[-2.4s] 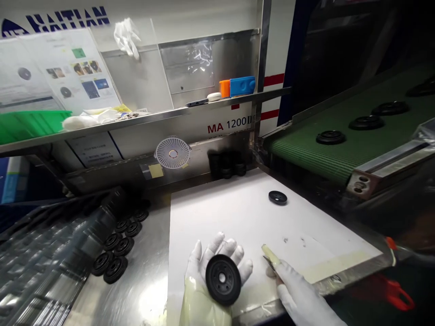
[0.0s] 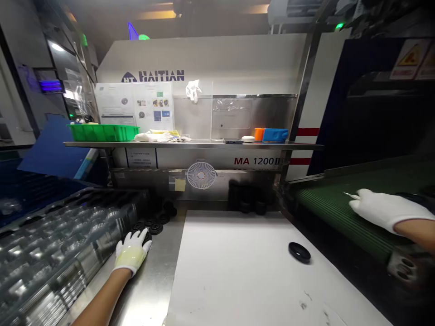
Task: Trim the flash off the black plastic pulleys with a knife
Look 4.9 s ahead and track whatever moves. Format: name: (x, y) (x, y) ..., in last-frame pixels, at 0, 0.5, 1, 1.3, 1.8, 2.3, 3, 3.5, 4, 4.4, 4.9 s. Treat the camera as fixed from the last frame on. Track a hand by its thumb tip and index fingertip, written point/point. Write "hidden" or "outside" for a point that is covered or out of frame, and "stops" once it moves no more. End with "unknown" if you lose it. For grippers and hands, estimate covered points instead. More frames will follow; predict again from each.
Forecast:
utility knife: (352, 196) (319, 221) (271, 257) (220, 279) (221, 300) (220, 301) (214, 306) (212, 309) (208, 314) (212, 308) (211, 308)
black plastic pulley: (144, 239) (133, 252) stops
black plastic pulley: hidden hidden (273, 278) (218, 311) (204, 300) (200, 297) (200, 294) (199, 289) (199, 290) (199, 294) (197, 294)
left hand: (147, 240)/(145, 230) (112, 292)/(113, 275) (182, 289)/(197, 285) (215, 274)/(227, 278) (207, 270)/(208, 267) (204, 268)/(205, 265) (200, 270)/(197, 263) (196, 271)/(199, 260) (199, 269)/(195, 266) (198, 271)/(200, 261) (194, 273)/(197, 263)

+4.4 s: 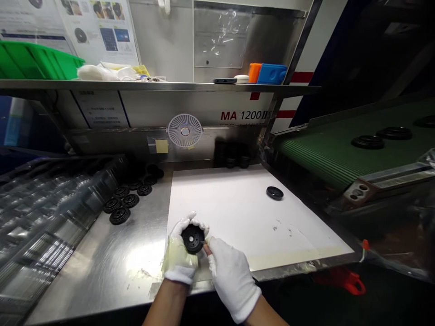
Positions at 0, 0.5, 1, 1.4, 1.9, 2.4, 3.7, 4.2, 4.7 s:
utility knife: (205, 244) (204, 244) (204, 244) (202, 247) (203, 248) (201, 251) (233, 269) (263, 262) (295, 256)
black plastic pulley: (193, 239) (191, 240) (191, 238) (191, 237) (193, 236) (194, 236) (208, 236) (215, 239) (212, 252)
left hand: (190, 220)/(191, 212) (187, 222)/(188, 214) (188, 221)/(191, 211) (187, 221)/(188, 209) (190, 220)/(191, 209) (189, 217)/(190, 214) (199, 208)/(202, 209) (204, 216)/(212, 209) (203, 232)/(211, 225)
right hand: (209, 247)/(207, 252) (209, 248)/(205, 252) (208, 249)/(205, 252) (207, 250)/(204, 257) (208, 252)/(205, 259) (207, 256)/(203, 261) (240, 275)/(230, 251) unknown

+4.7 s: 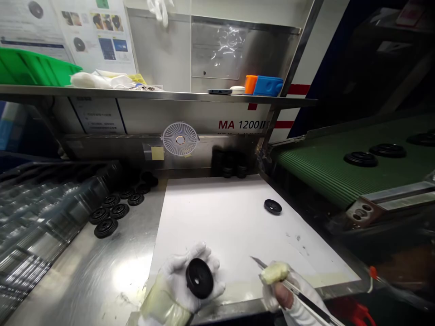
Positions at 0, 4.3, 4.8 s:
utility knife: (292, 290) (280, 293) (255, 293)
black plastic pulley: (199, 278) (202, 295) (197, 304)
left hand: (191, 254)/(201, 245) (201, 264)/(216, 264) (191, 266)/(215, 281)
right hand: (271, 278)/(260, 271) (244, 289)/(241, 293) (218, 288)/(215, 298)

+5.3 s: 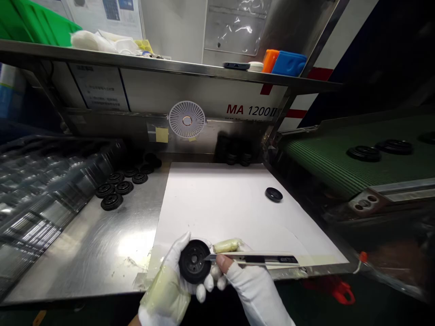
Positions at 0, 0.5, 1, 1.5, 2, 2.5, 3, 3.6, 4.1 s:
utility knife: (253, 259) (247, 259) (241, 258) (239, 260) (240, 261) (240, 260) (257, 257) (249, 271) (254, 275)
black plastic pulley: (195, 261) (199, 266) (199, 268) (199, 268) (198, 269) (198, 274) (201, 261) (202, 268) (201, 268)
left hand: (192, 236)/(214, 255) (190, 238)/(214, 269) (189, 239)/(209, 274) (187, 238)/(209, 272) (187, 238)/(209, 272) (189, 241)/(211, 276) (197, 245)/(208, 242) (214, 267)/(206, 254) (213, 269)/(208, 254)
right hand: (220, 252)/(221, 275) (217, 253)/(221, 285) (209, 255)/(216, 286) (207, 258)/(213, 283) (207, 257)/(212, 287) (210, 258)/(213, 286) (228, 245)/(231, 243) (219, 255)/(223, 257) (220, 261)/(221, 262)

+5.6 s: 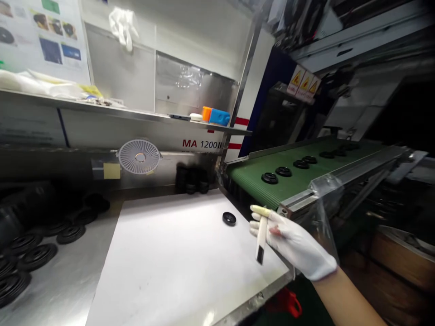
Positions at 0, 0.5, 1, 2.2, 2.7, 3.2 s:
utility knife: (262, 237) (264, 165) (231, 206) outside (149, 325) outside
black plastic pulley: (270, 177) (290, 170) (234, 232) outside outside outside
right hand: (265, 221)/(255, 208) (261, 172)/(265, 172) (235, 219)/(232, 222) outside outside outside

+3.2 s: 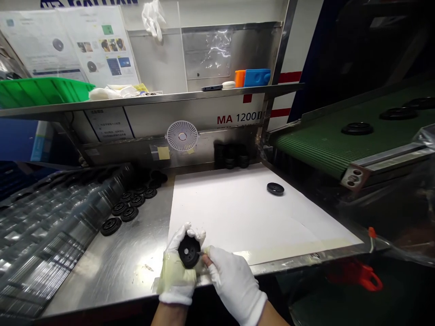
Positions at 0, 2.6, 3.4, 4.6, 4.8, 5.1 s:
black plastic pulley: (189, 251) (182, 243) (190, 242) stops
left hand: (186, 227)/(187, 225) (180, 220)/(180, 222) (186, 226)/(191, 216) (187, 229)/(192, 218) (189, 224)/(188, 220) (187, 228)/(191, 218)
right hand: (206, 257)/(209, 267) (205, 257)/(201, 261) (210, 253)/(208, 260) (211, 256)/(210, 262) (212, 259)/(212, 267) (207, 262)/(207, 273)

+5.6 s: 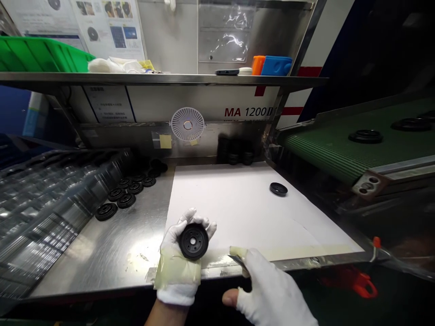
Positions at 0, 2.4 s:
utility knife: (239, 263) (243, 200)
black plastic pulley: (278, 189) (238, 184)
left hand: (186, 221)/(191, 211) (190, 198)/(193, 196)
right hand: (231, 288)/(235, 256) (234, 207)/(231, 199)

